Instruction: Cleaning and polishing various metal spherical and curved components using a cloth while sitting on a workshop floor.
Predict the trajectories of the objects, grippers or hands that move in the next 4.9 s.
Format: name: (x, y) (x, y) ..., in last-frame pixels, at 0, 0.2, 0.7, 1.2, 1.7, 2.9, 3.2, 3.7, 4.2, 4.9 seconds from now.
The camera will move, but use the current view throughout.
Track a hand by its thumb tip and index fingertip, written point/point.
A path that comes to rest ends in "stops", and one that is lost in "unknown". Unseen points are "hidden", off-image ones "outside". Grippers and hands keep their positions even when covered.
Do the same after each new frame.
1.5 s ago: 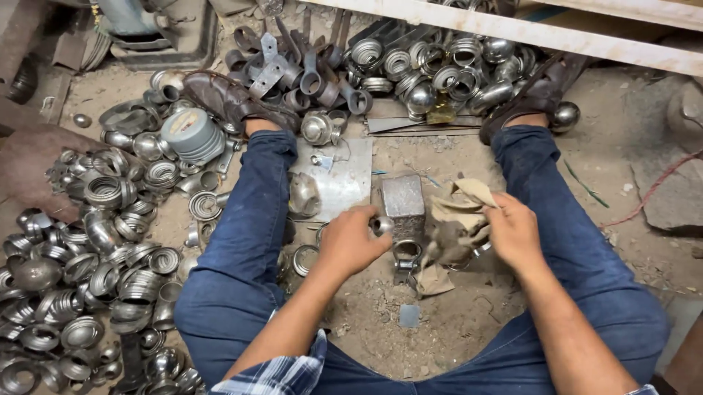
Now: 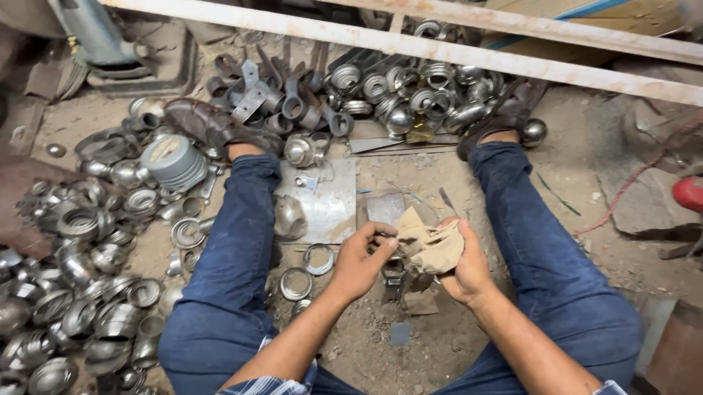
beige polishing cloth: (431, 246) (424, 236) (425, 253) (435, 238) (429, 233) (425, 282) (414, 294) (412, 281) stops
small hollow steel ball: (380, 239) (379, 238) (379, 245) (439, 243) (423, 248) (432, 258) (425, 259) (423, 255) (419, 257) (414, 259)
left hand: (393, 243)/(393, 235) (392, 245)/(390, 231) (393, 245)/(394, 235) (428, 256)/(432, 244) (429, 264)/(419, 238) (427, 274)/(425, 249) (421, 273)/(418, 256) (409, 249)/(410, 243) (422, 262)/(423, 240) (405, 245)/(407, 237)
right hand: (463, 222)/(441, 227) (452, 225)/(438, 218) (450, 223)/(437, 222) (458, 221)/(424, 220) (459, 222)/(420, 217) (446, 231)/(420, 252) (439, 234)/(404, 253) (436, 233)/(410, 244) (435, 240)/(406, 239) (432, 238)/(405, 243)

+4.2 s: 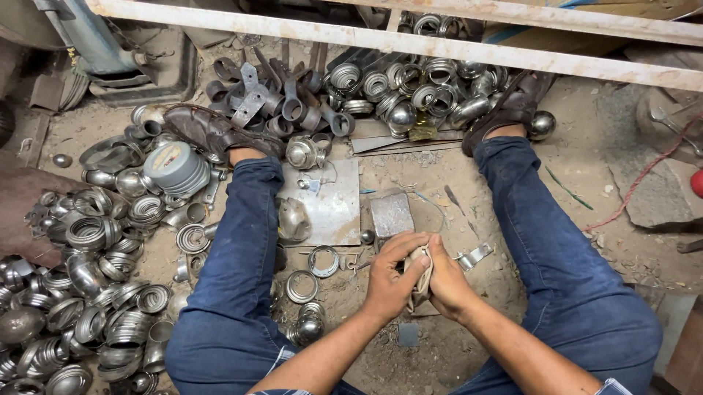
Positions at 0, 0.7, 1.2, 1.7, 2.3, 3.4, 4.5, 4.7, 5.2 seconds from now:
beige polishing cloth: (421, 274) (416, 278) (425, 253) (422, 249) (438, 239) (432, 248) (438, 233) (459, 228) (463, 227)
small hollow steel ball: (424, 255) (420, 257) (416, 244) (410, 244) (408, 236) hidden hidden hidden hidden
left hand: (427, 260)/(428, 238) (410, 243)/(412, 235) (421, 264)/(415, 236) (411, 254)/(408, 231) (409, 253)/(403, 222) (384, 242)/(378, 242) (305, 191)/(307, 182) (327, 193)/(321, 192) (367, 254)/(367, 231)
right hand: (440, 237)/(411, 237) (437, 235)/(410, 241) (432, 229)/(415, 223) (422, 241)/(409, 227) (468, 217)/(440, 208) (447, 228)/(445, 218) (476, 212)/(457, 214) (505, 200)/(482, 196) (506, 199)/(481, 196)

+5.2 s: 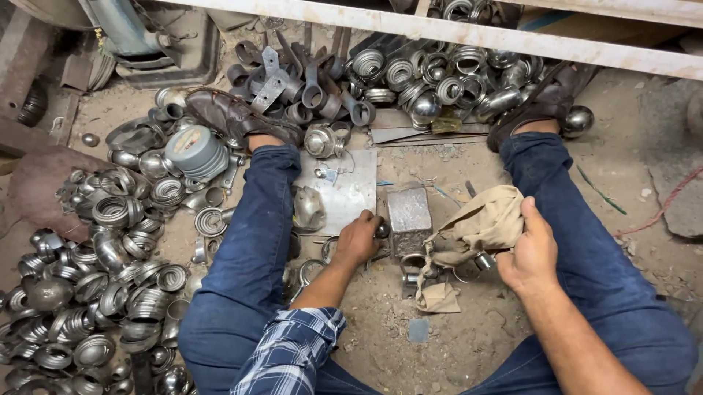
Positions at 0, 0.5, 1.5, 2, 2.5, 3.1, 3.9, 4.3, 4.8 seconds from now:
beige polishing cloth: (481, 225) (479, 224) (460, 216) (440, 229) (464, 242) (437, 255) (435, 251) (443, 250) (444, 245)
small hollow steel ball: (381, 229) (372, 198) (406, 211) (388, 238) (384, 234) (431, 244) (434, 248) (436, 249) (430, 235)
left hand: (379, 245)/(381, 222) (380, 204)/(369, 201) (391, 210)/(407, 195) (409, 235)/(412, 236) (406, 235)/(410, 227) (426, 251)/(420, 232) (429, 261)/(426, 230) (437, 266)/(432, 231) (424, 253)/(426, 219)
right hand: (530, 199)/(503, 194) (527, 197)/(501, 192) (506, 201)/(473, 192) (452, 232)/(455, 213) (495, 204)/(474, 214) (453, 229)/(430, 222) (444, 231)/(425, 226) (460, 222)/(431, 221) (470, 217)/(432, 212)

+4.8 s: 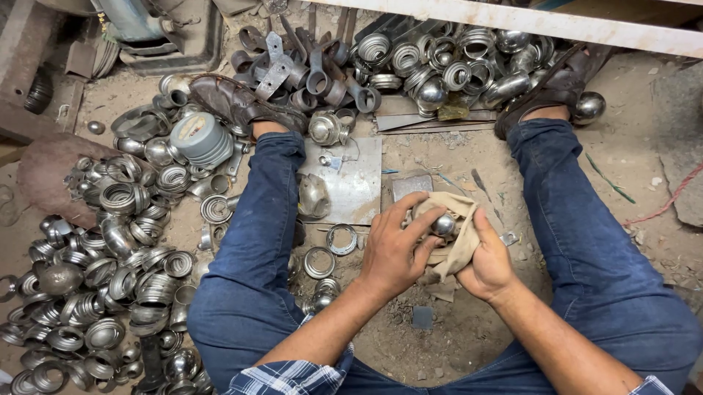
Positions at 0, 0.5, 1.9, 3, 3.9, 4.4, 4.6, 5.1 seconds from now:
beige polishing cloth: (456, 236) (449, 234) (454, 252) (455, 237) (447, 223) stops
small hollow steel ball: (444, 225) (443, 228) (448, 232) hidden (440, 231) (431, 221) (419, 215) (412, 219)
left hand: (437, 243)/(440, 209) (445, 250)/(436, 211) (445, 251)/(452, 216) (453, 274)/(451, 216) (441, 250)/(438, 216) (437, 241)/(427, 207) (418, 224)/(426, 207) (395, 213)/(425, 196)
right hand: (483, 207)/(443, 203) (466, 214)/(439, 206) (473, 210)/(442, 213) (470, 214)/(449, 203) (490, 207)/(436, 202) (503, 204)/(442, 195) stops

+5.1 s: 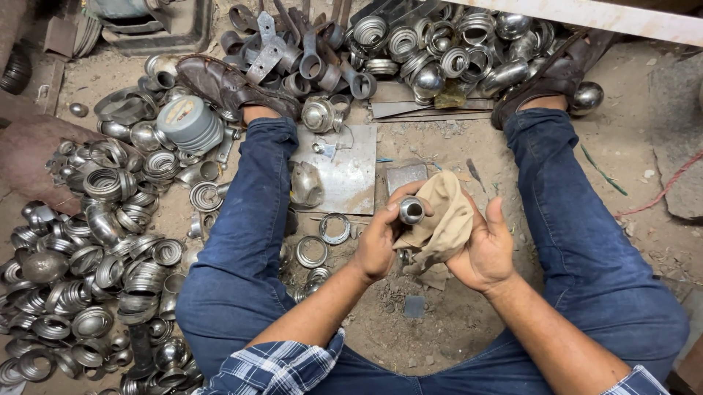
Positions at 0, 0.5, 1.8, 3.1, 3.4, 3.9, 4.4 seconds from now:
beige polishing cloth: (444, 217) (423, 241) (409, 273) (428, 244) (430, 263) (464, 237) (452, 252)
left hand: (395, 204)/(425, 186) (389, 199)/(426, 201) (438, 233)/(431, 219) (416, 216)/(421, 202) (373, 224)/(359, 197) (331, 220)/(334, 212) (332, 208)/(335, 205)
right hand: (500, 199)/(442, 184) (433, 229)/(426, 218) (470, 127)/(469, 111) (454, 240)/(436, 233) (451, 248)/(432, 228) (496, 198)/(477, 204) (457, 213)/(460, 209)

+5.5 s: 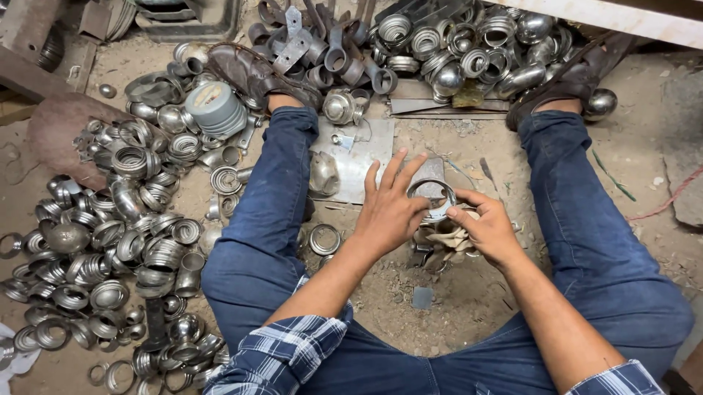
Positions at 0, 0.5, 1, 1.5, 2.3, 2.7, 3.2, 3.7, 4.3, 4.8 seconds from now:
beige polishing cloth: (448, 241) (448, 241) (448, 241) (448, 241) (448, 241) (448, 241) (448, 241) (448, 241) (469, 227) (456, 216)
shiny steel ring cover: (431, 201) (434, 200) (432, 198) (430, 202) (435, 200) (444, 192) (439, 190) (428, 204) (429, 199) (442, 199)
left hand: (423, 214)/(424, 212) (428, 206)/(424, 199) (444, 229)/(438, 207) (439, 233)/(429, 217) (433, 205)/(426, 200) (421, 190)/(418, 185) (391, 229)/(372, 221) (415, 192)/(423, 192) (429, 208)/(430, 187) (441, 231)/(441, 212)
right hand: (449, 210)/(446, 194) (453, 206)/(443, 196) (455, 204)/(444, 195) (453, 209)/(443, 199) (455, 210)/(437, 199) (462, 206)/(446, 197) (458, 205)/(445, 193) (448, 213)/(435, 205) (491, 196)/(471, 194) (456, 207)/(458, 194)

